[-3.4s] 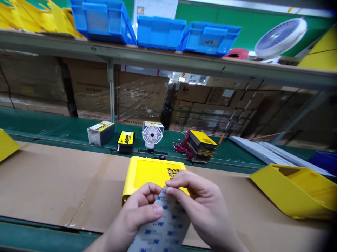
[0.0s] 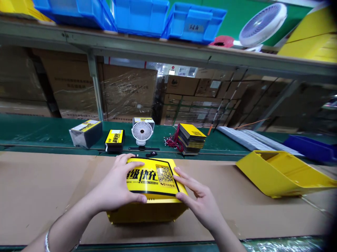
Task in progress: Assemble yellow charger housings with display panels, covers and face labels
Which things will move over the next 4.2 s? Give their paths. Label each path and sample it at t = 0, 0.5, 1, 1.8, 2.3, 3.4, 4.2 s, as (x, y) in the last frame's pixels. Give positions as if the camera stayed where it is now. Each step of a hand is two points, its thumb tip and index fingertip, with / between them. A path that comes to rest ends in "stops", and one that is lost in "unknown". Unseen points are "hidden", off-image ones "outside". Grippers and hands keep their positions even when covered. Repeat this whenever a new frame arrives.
yellow charger housing: (147, 195) (147, 195) (147, 195) (146, 189) (175, 175) (282, 173) (274, 175)
left hand: (148, 201)/(143, 164) (152, 207)/(146, 160) (129, 186)/(127, 159) (107, 197)/(110, 176) unknown
right hand: (176, 192)/(173, 175) (178, 191)/(175, 175) (169, 167)/(166, 155) (175, 209)/(169, 191) (161, 208)/(159, 191) (236, 158)/(247, 156) (187, 138)/(191, 136)

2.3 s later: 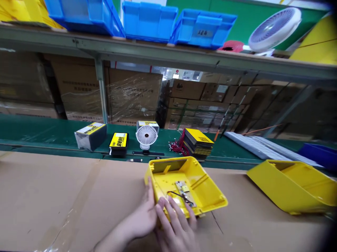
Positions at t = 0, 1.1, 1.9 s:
yellow charger housing: (184, 186) (304, 189) (295, 191)
right hand: (168, 222)/(167, 203) (248, 168)/(260, 167) (194, 145)/(198, 143)

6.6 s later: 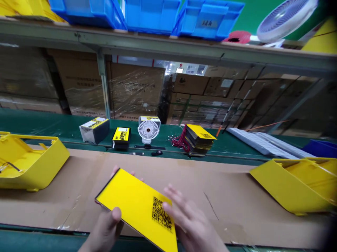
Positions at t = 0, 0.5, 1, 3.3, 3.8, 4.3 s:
yellow charger housing: (32, 162) (9, 163) (118, 203) hidden hidden (155, 204)
yellow QR-code display panel: (141, 209) (202, 177) (204, 171) hidden hidden hidden
left hand: (113, 205)/(125, 177) (49, 156)/(36, 154) (114, 178)/(115, 156) unknown
right hand: (176, 219)/(167, 201) (212, 193)/(210, 186) (213, 186)/(212, 179) unknown

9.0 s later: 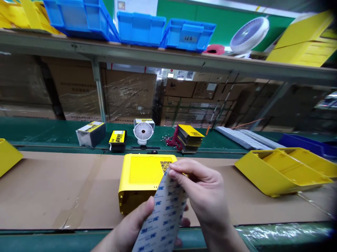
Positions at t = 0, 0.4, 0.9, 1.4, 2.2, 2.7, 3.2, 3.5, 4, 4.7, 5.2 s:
yellow and black face label: (162, 213) (161, 204) (154, 202) (166, 202) (130, 177) (130, 174) (142, 183) (169, 164) (154, 167) stops
white 3M backing paper: (162, 213) (161, 204) (155, 200) (174, 203) hidden hidden hidden hidden hidden hidden hidden
left hand: (153, 194)/(178, 196) (158, 197)/(171, 183) (143, 173)/(174, 180) (161, 186)/(180, 189) (113, 152)/(138, 145) (103, 150)/(136, 142) (124, 162)/(144, 151) (159, 185)/(137, 142) (151, 183)/(152, 160) (156, 191)/(156, 161) (135, 173)/(134, 153)
right hand: (170, 172)/(171, 169) (167, 175)/(165, 169) (180, 188)/(176, 191) (181, 179)/(179, 173) unknown

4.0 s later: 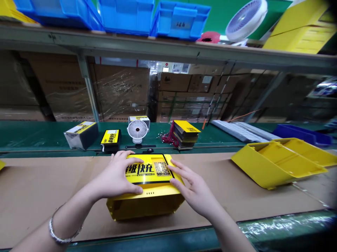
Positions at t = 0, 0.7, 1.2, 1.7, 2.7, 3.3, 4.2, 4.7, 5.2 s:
yellow charger housing: (145, 189) (145, 189) (145, 189) (145, 183) (148, 185) (216, 166) (261, 165) (259, 164) (259, 164)
yellow QR-code display panel: (187, 127) (187, 127) (187, 127) (187, 127) (187, 127) (187, 127) (187, 127) (184, 126) (164, 139)
yellow and black face label: (146, 170) (149, 172) (147, 171) (146, 171) (147, 159) hidden hidden hidden hidden
left hand: (142, 190)/(142, 163) (147, 200)/(147, 163) (125, 179)/(124, 156) (134, 183)/(133, 157) (119, 202)/(112, 184) (156, 202)/(157, 186) stops
right hand: (172, 179)/(169, 166) (178, 185)/(173, 172) (165, 162)/(162, 153) (161, 176)/(161, 154) (180, 191)/(176, 188) (203, 184)/(203, 171) (252, 172)/(256, 161) (186, 139)/(189, 127) (170, 151)/(164, 146)

